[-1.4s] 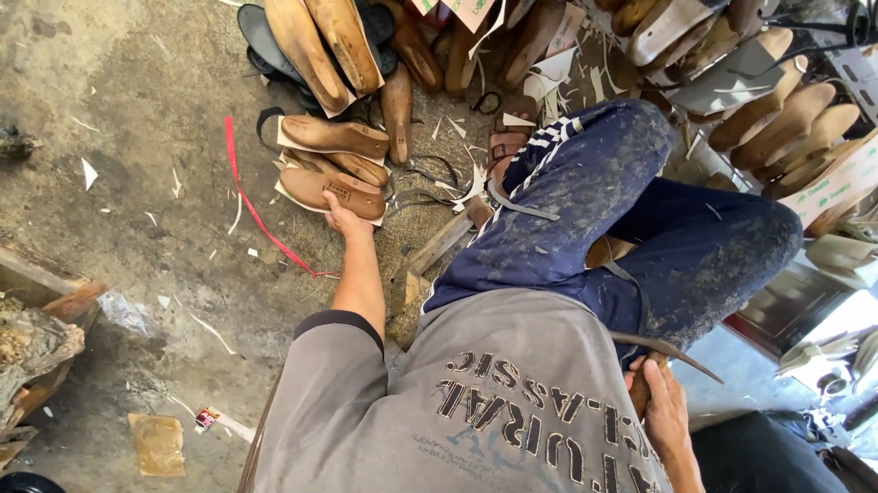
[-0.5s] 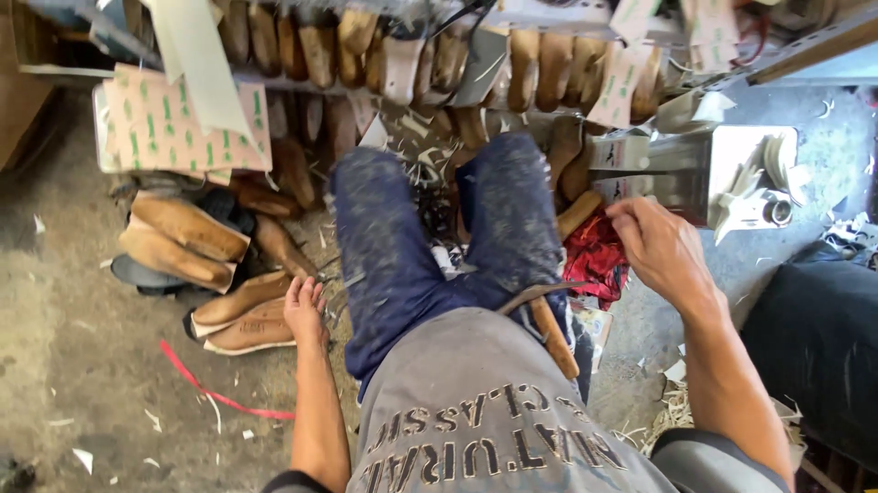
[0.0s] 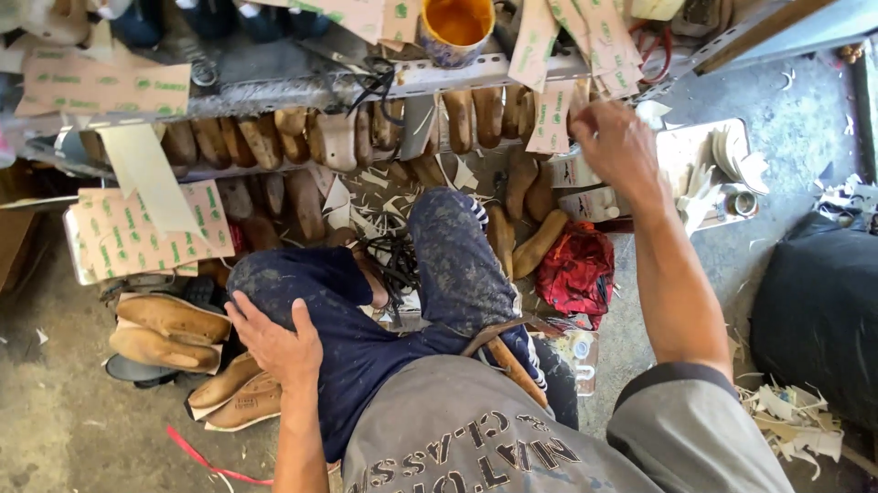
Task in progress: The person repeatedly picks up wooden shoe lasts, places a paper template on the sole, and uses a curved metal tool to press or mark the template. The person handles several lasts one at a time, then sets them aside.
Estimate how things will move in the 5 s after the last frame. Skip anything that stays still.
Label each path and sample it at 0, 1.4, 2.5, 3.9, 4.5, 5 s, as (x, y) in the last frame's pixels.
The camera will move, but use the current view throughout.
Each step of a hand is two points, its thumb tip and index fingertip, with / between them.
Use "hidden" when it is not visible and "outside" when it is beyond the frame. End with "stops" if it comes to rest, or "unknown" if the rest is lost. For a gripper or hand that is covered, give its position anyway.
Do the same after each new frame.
wooden shoe last: hidden hidden (490, 204) (378, 276) (378, 281) (431, 292)
paper insole template with green print: hidden hidden hidden outside (263, 331) (274, 366)
left hand: (300, 302)/(238, 295) (328, 278)/(276, 259) (361, 289)/(313, 261) (329, 321)/(336, 296) (237, 331)/(230, 279) (236, 381)/(232, 322)
right hand: (565, 131)/(572, 130) (404, 180)/(407, 169) (519, 227)/(524, 223) (344, 16)/outside (418, 324)/(396, 272) (466, 353)/(434, 295)

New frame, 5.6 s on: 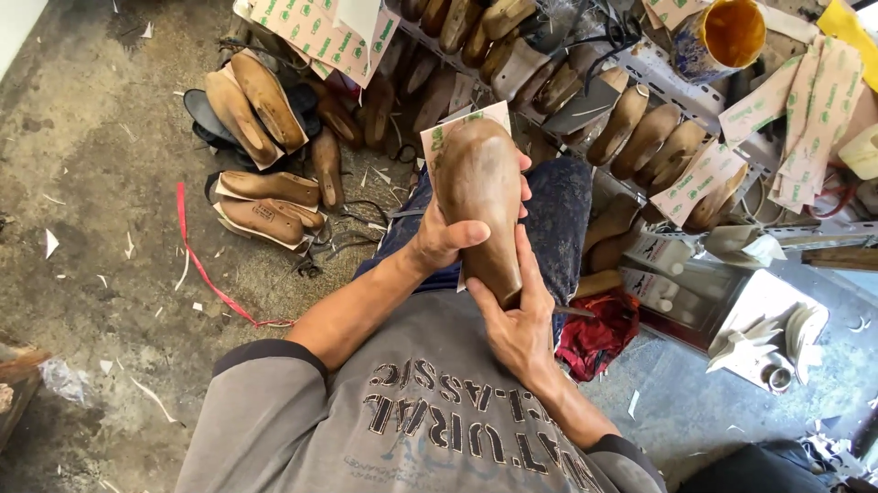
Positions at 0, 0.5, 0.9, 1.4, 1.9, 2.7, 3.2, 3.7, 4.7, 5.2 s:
wooden shoe last: (480, 203) (451, 181) (446, 180) (459, 198) (514, 194) hidden hidden hidden hidden hidden
paper insole template with green print: (450, 134) (399, 111) (392, 110) (416, 115) (483, 127) (532, 191) (543, 187) (542, 187) (549, 182) (540, 189)
left hand: (490, 233)/(512, 159) (424, 139)/(477, 129) (418, 144)/(466, 122) (434, 209)/(498, 145) (527, 235)/(539, 169) (517, 187)/(574, 184) (523, 180)/(583, 180) (525, 181)/(583, 181) (534, 176)/(589, 177) (527, 187)/(579, 170)
right hand: (469, 282)/(523, 227) (539, 248)/(527, 213) (521, 272)/(506, 220) (473, 314)/(504, 240) (527, 296)/(531, 236) outside (865, 202)/outside (866, 203)/outside outside (571, 195)/(574, 197)

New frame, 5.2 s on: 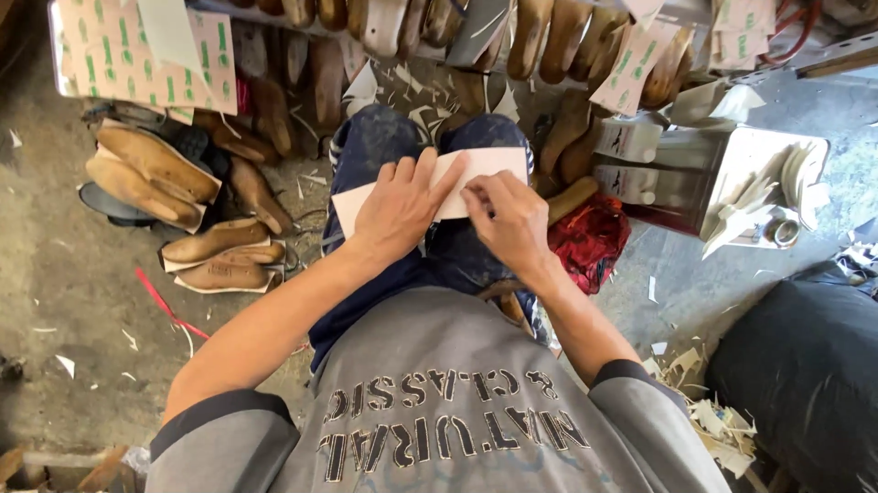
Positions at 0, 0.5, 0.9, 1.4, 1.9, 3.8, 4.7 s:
right hand: (467, 186)/(472, 186) (460, 198)/(464, 187) (490, 174)/(485, 173) (456, 196)/(460, 188) (489, 185)/(489, 178) (782, 0)/(773, 16) (494, 178)/(493, 187)

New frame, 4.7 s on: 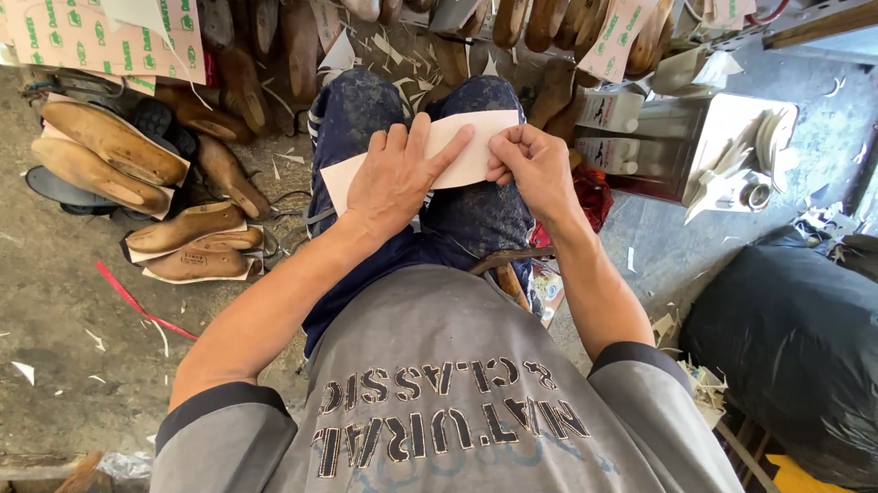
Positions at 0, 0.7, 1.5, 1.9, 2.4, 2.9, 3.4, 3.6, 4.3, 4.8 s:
paper insole template with green print: (428, 156) (423, 158) (431, 158) (432, 157) (428, 165) (428, 172) (405, 180) (404, 180) (407, 183) (415, 173)
cobbler's hammer with curved metal head: (505, 270) (505, 270) (553, 153) (541, 172) (487, 171) (508, 142) (436, 131) (430, 130) (448, 158) (470, 196)
left hand: (415, 155)/(472, 127) (411, 155)/(465, 128) (416, 159)/(469, 127) (420, 160)/(473, 128) (434, 199)/(410, 123) (363, 197)/(338, 109) (374, 195)/(363, 165) (373, 195)/(366, 166) (371, 200)/(364, 170) (354, 196)/(363, 168)
right hand: (494, 140)/(492, 150) (510, 226)/(539, 237) (538, 178)/(539, 159) (518, 182)/(528, 182) (454, 183)/(466, 179) (450, 181)/(477, 170) (400, 184)/(418, 161) (403, 183)/(418, 161) (429, 193)/(429, 179) (439, 221)/(434, 204)

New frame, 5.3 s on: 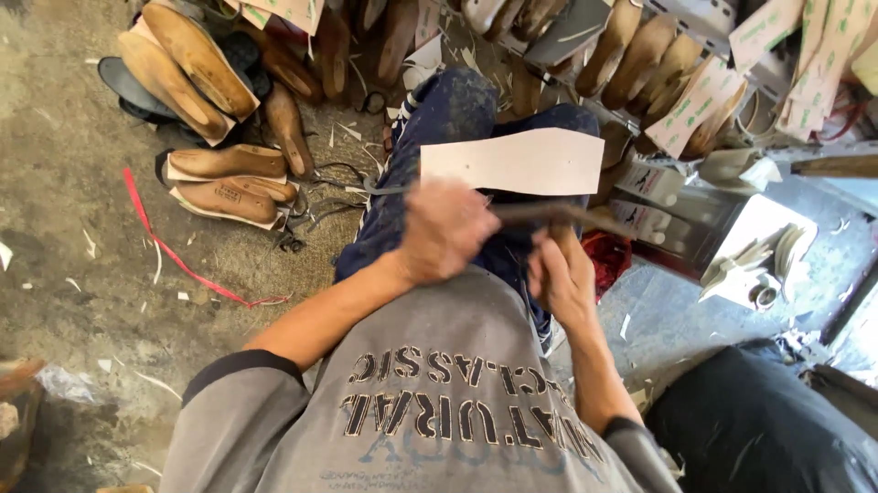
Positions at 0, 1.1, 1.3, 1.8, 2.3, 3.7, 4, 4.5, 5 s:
paper insole template with green print: (513, 163) (161, 161) stops
paper insole template with green print: hidden hidden hidden hidden hidden hidden outside outside (422, 86)
cobbler's hammer with curved metal head: (557, 220) (549, 293) (569, 280) stops
left hand: (472, 224)/(488, 197) (232, 147)/(210, 184) (252, 144)/(281, 157) (322, 129)/(303, 104) (468, 105)/(426, 50) (502, 175)/(492, 115) (473, 136)/(449, 75) (468, 71)/outside (404, 86)/(430, 12)
right hand: (547, 241)/(531, 239) (549, 349)/(552, 323) (571, 320)/(565, 340) (586, 167)/(588, 174) (543, 102)/(562, 100) (630, 120)/(631, 117) outside outside (536, 197)/(550, 137)

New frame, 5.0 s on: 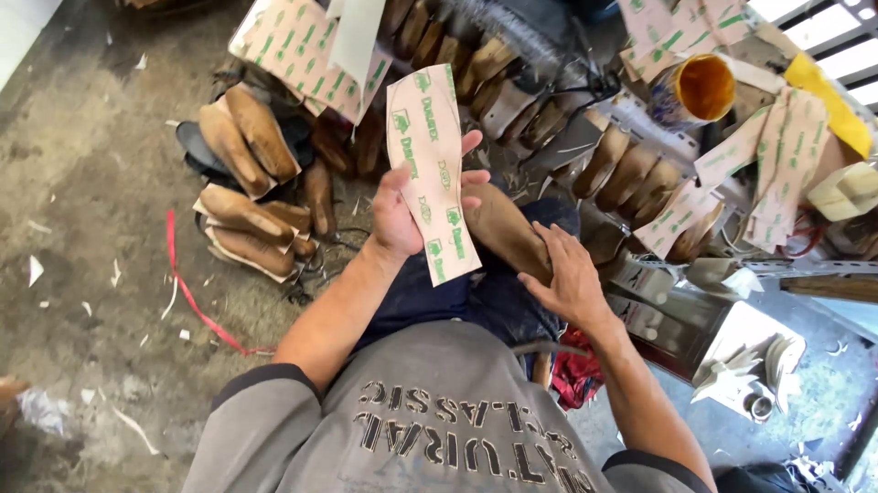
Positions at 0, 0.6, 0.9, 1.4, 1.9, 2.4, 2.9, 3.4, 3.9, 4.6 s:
wooden shoe last: (505, 230) (572, 241) (478, 216) (471, 245) (442, 212) (442, 215) (450, 235) (488, 241) hidden hidden
paper insole template with green print: (431, 171) (439, 218) (480, 146) (485, 170) (448, 138) (453, 135) (476, 163) (496, 150) (514, 228) (527, 226)
left hand: (417, 169)/(444, 121) (376, 197)/(459, 164) (462, 257)/(486, 213) (473, 285)/(502, 218) (422, 201)/(470, 176) (427, 211)/(477, 178) (447, 269)/(503, 211) (506, 263)/(511, 214) (500, 238)/(561, 235) (514, 228)/(569, 234)
right hand: (521, 273)/(535, 224) (561, 333)/(566, 282) (470, 317)/(532, 264) (463, 334)/(517, 281) (525, 308)/(511, 268) (485, 343)/(496, 272) (471, 360)/(500, 289) (514, 336)/(513, 285) (823, 266)/(819, 258) (841, 241)/(844, 237)

